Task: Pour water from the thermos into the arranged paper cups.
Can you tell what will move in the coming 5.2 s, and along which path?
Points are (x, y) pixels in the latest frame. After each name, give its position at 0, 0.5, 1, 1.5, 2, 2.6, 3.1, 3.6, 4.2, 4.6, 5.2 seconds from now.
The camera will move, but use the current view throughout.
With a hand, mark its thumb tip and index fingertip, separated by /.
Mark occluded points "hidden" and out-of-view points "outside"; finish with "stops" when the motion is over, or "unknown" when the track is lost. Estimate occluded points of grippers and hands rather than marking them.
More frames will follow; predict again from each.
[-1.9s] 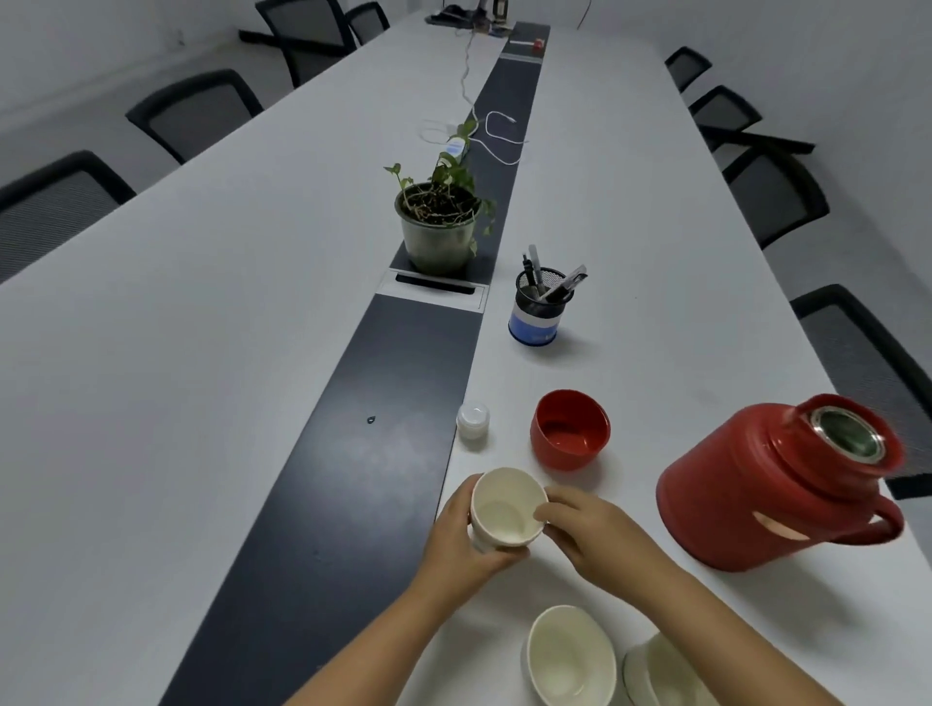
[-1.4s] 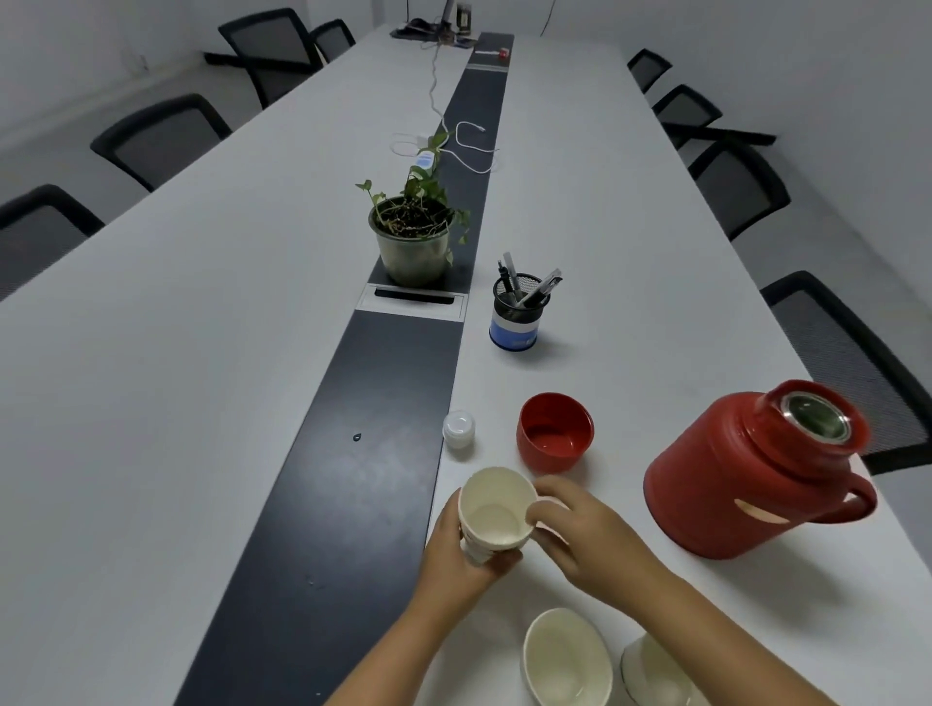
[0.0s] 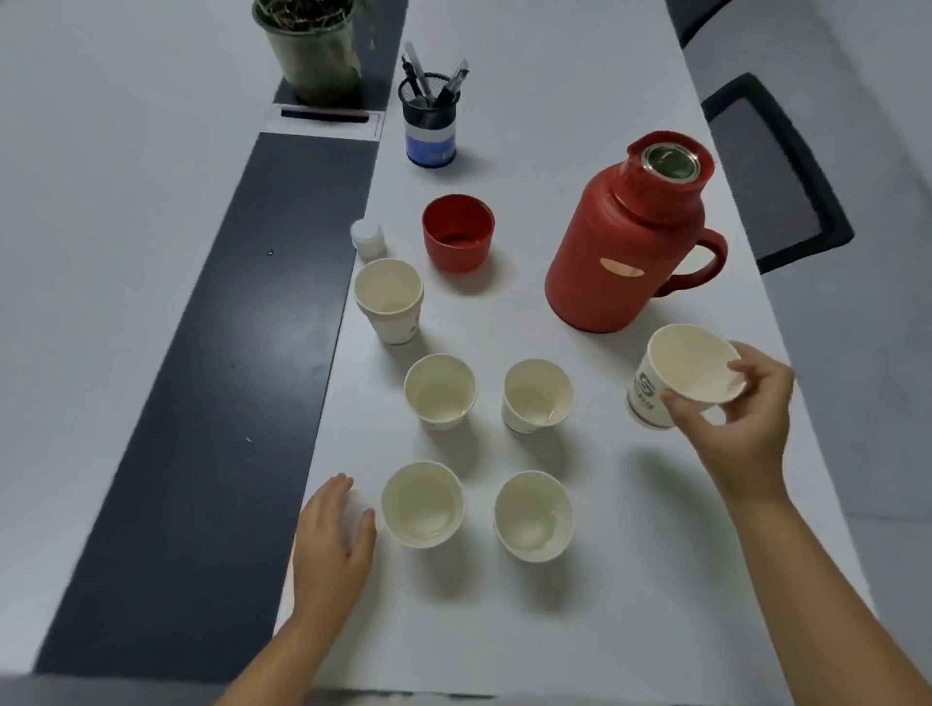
red thermos: (629, 240) (629, 240) (629, 240) (629, 240) (645, 260) (844, 383) (842, 476) (860, 472) (849, 458) (842, 456) (837, 457)
white paper cup: (681, 376) (630, 396) (611, 403) stops
left hand: (363, 524)/(346, 491) (507, 592)/(444, 605) (554, 598)/(508, 591) (646, 306)/(582, 256) (685, 279)/(645, 210) (890, 420)/(781, 335) (845, 505)/(723, 429) (820, 469)/(743, 432) (785, 440)/(736, 423) (779, 441)/(724, 420) (773, 435)/(716, 419)
right hand: (652, 396)/(724, 360) (618, 423)/(646, 355) (619, 458)/(634, 366) (700, 288)/(721, 236) (684, 290)/(701, 304) outside (862, 447)/(918, 455) (841, 418)/(882, 430) (820, 393)/(854, 404) (814, 391)/(841, 400) (810, 391)/(828, 398)

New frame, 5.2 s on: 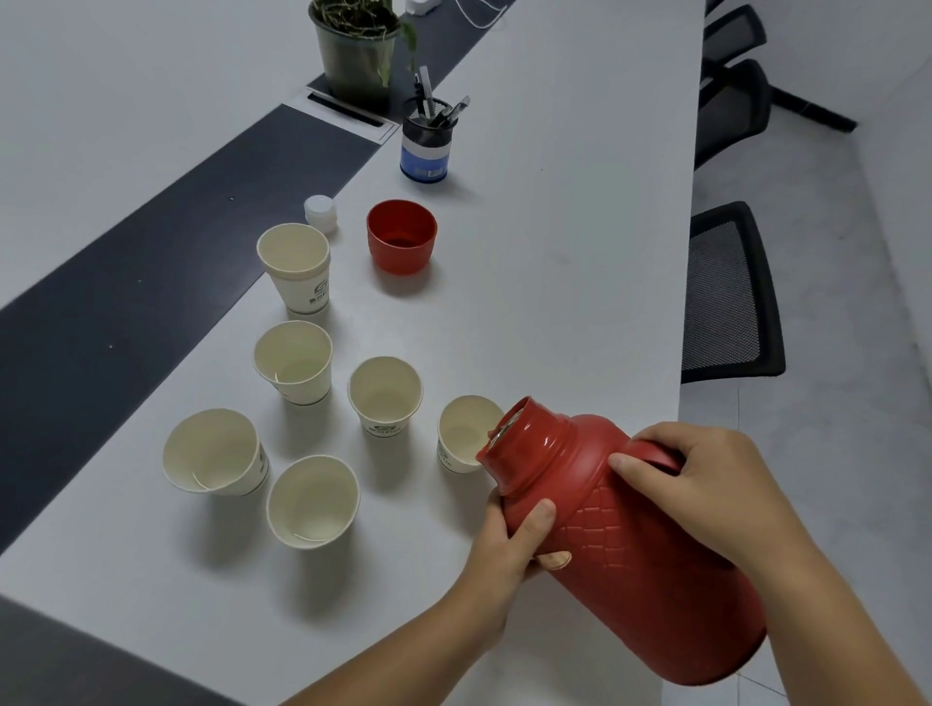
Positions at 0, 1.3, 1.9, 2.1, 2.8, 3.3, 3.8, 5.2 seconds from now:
red thermos: (623, 540) (619, 535) (621, 538) (621, 536) (619, 501) (658, 385) (556, 276) (542, 269)
left hand: (559, 491)/(541, 472) (551, 508)/(538, 470) (550, 509)/(536, 473) (558, 502)/(536, 473) (611, 533)/(560, 434) (684, 419)/(658, 291) (575, 279)/(560, 196) (301, 287)/(290, 228)
right hand: (603, 456)/(613, 465) (601, 448)/(611, 458) (602, 452)/(611, 462) (602, 452)/(611, 460) (659, 495)/(671, 475) (693, 445)/(725, 414) (587, 311)/(601, 299) (327, 285)/(318, 275)

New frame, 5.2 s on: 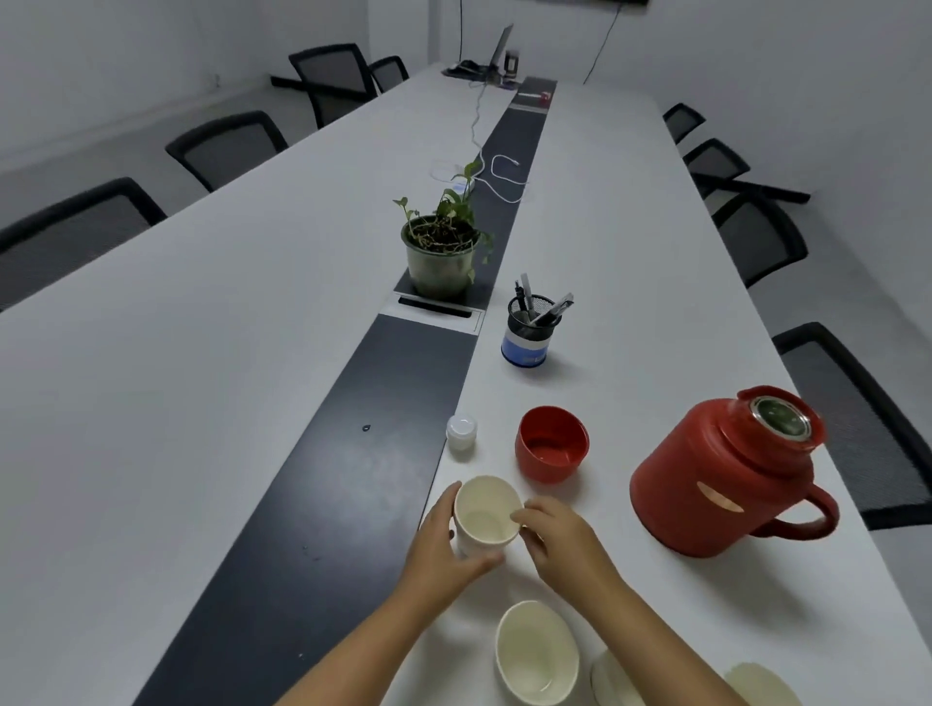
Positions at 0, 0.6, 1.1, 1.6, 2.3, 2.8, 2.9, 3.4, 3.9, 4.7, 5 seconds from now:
white paper cup: (488, 511) (487, 510) (493, 511) (572, 489) outside outside outside stops
left hand: (506, 552)/(478, 485) (506, 549)/(474, 477) (508, 550)/(481, 484) (510, 550)/(479, 478) outside outside outside (741, 700)/(706, 644) outside (745, 623)/(692, 549) (756, 512)/(661, 427)
right hand: (528, 541)/(512, 529) (526, 527)/(516, 524) (526, 538)/(520, 539) (575, 538)/(608, 528) outside outside outside outside outside outside/(880, 651) (787, 518)/(791, 493)

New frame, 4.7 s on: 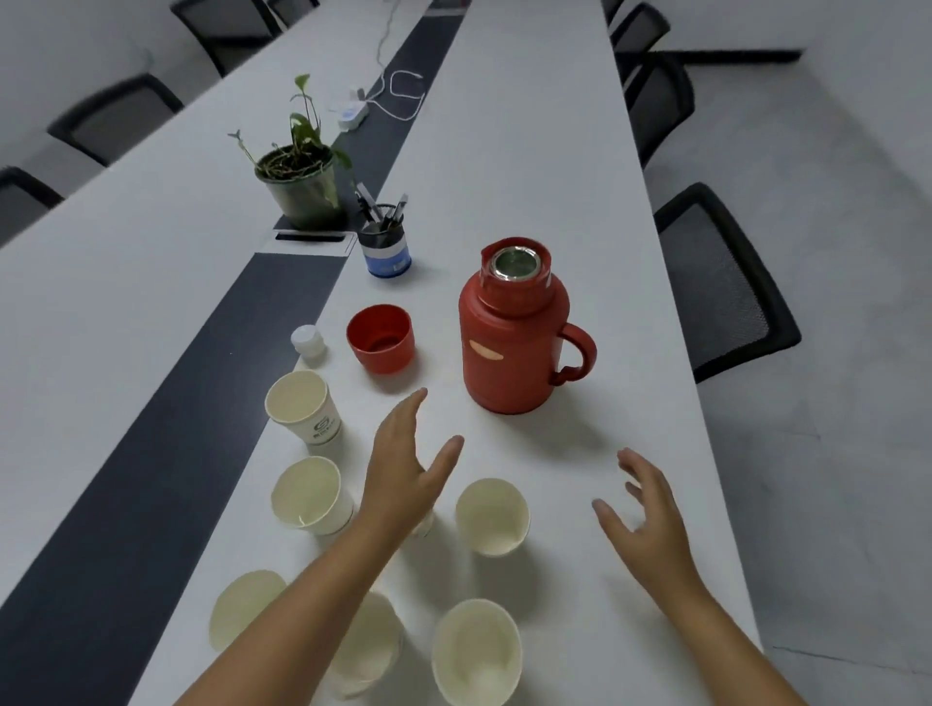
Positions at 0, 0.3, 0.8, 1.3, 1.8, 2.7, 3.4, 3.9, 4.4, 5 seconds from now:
red thermos: (513, 330) (514, 332) (540, 345) (631, 476) outside outside outside stops
left hand: (458, 438)/(424, 387) (507, 353)/(450, 298) (541, 378)/(515, 297) (655, 562)/(567, 417) outside/(537, 641) outside/(576, 693) outside/(573, 668) outside/(574, 664) outside/(571, 668) outside/(576, 675)
right hand: (592, 505)/(609, 451) (555, 358)/(559, 335) (597, 359)/(607, 375) (730, 473)/(744, 480) outside/(706, 702) outside (605, 684)/(648, 673) (599, 680)/(641, 668) stops

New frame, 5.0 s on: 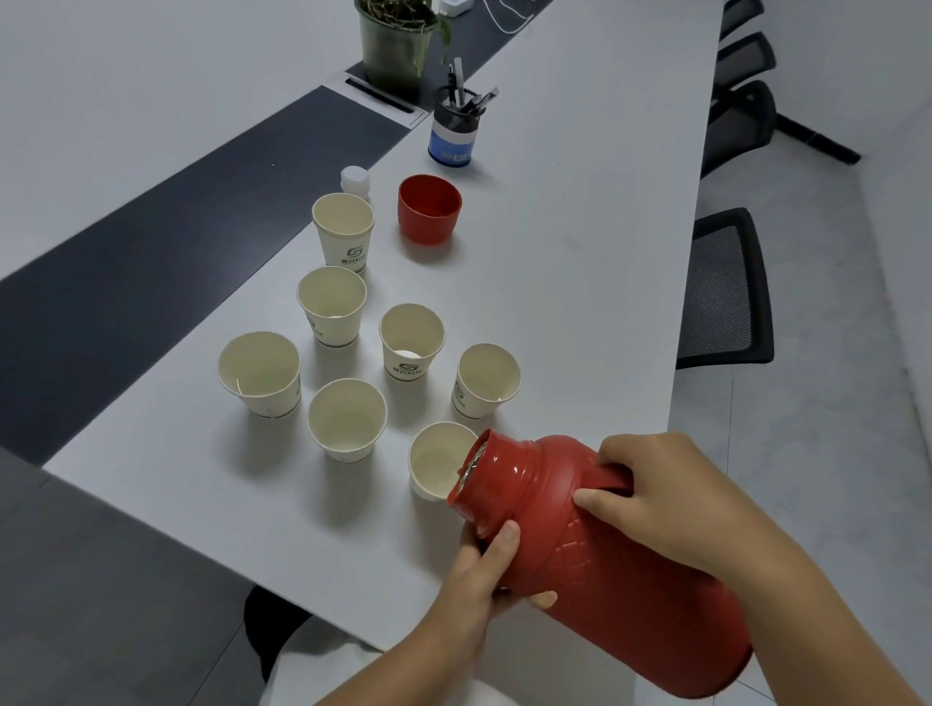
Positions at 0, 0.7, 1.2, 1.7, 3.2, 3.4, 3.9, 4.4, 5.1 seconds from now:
red thermos: (603, 560) (604, 556) (604, 551) (604, 512) (562, 259) stops
left hand: (526, 541)/(524, 499) (526, 534)/(523, 492) (540, 535)/(524, 489) (605, 520)/(561, 442) (562, 240)/(551, 188) (414, 220)/(410, 182) (343, 245)/(328, 202) (339, 244)/(339, 200) (342, 242)/(342, 205)
right hand: (563, 477)/(594, 480) (564, 474)/(594, 477) (588, 491)/(629, 505) (656, 509)/(672, 510) (611, 283)/(619, 270) (592, 256)/(586, 257) (369, 234)/(367, 217) (361, 237)/(364, 247) (368, 260)/(358, 250)

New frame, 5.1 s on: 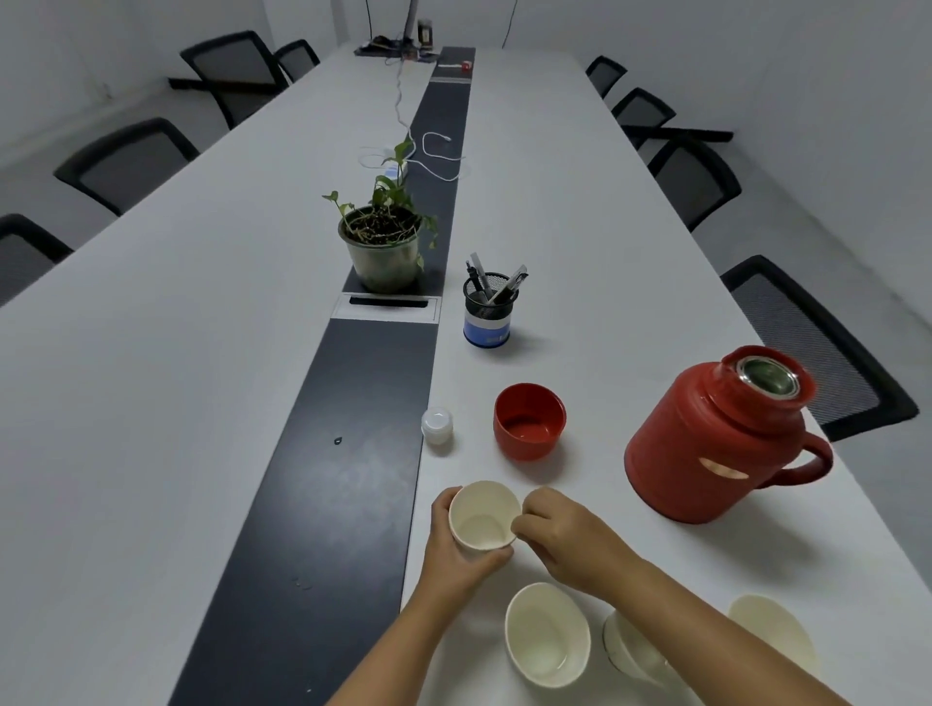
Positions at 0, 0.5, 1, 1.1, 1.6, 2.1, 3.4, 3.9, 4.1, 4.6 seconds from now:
red thermos: (715, 437) (715, 437) (715, 437) (715, 437) (715, 437) (715, 437) (715, 440) (767, 442) (853, 449) outside
stack of white paper cups: (484, 523) (493, 552) (497, 563) (503, 588) (450, 522) (454, 538) stops
white paper cup: (485, 515) (497, 502) (499, 504) (532, 477) (616, 502) (838, 563) (903, 608) (903, 608) (903, 608) hidden
left hand: (518, 556)/(477, 494) (523, 561)/(490, 487) (524, 604)/(499, 498) (516, 637)/(491, 514) (485, 550)/(425, 492) (477, 612)/(401, 554) (768, 488)/(684, 410) (819, 481)/(752, 410) (905, 500)/(825, 421) outside
right hand: (540, 550)/(532, 550) (530, 507)/(523, 512) (536, 505)/(531, 523) (581, 453)/(574, 466) (665, 505)/(659, 503) (914, 610)/(873, 603) (785, 468)/(773, 443) (814, 459)/(871, 471) (911, 455)/outside outside

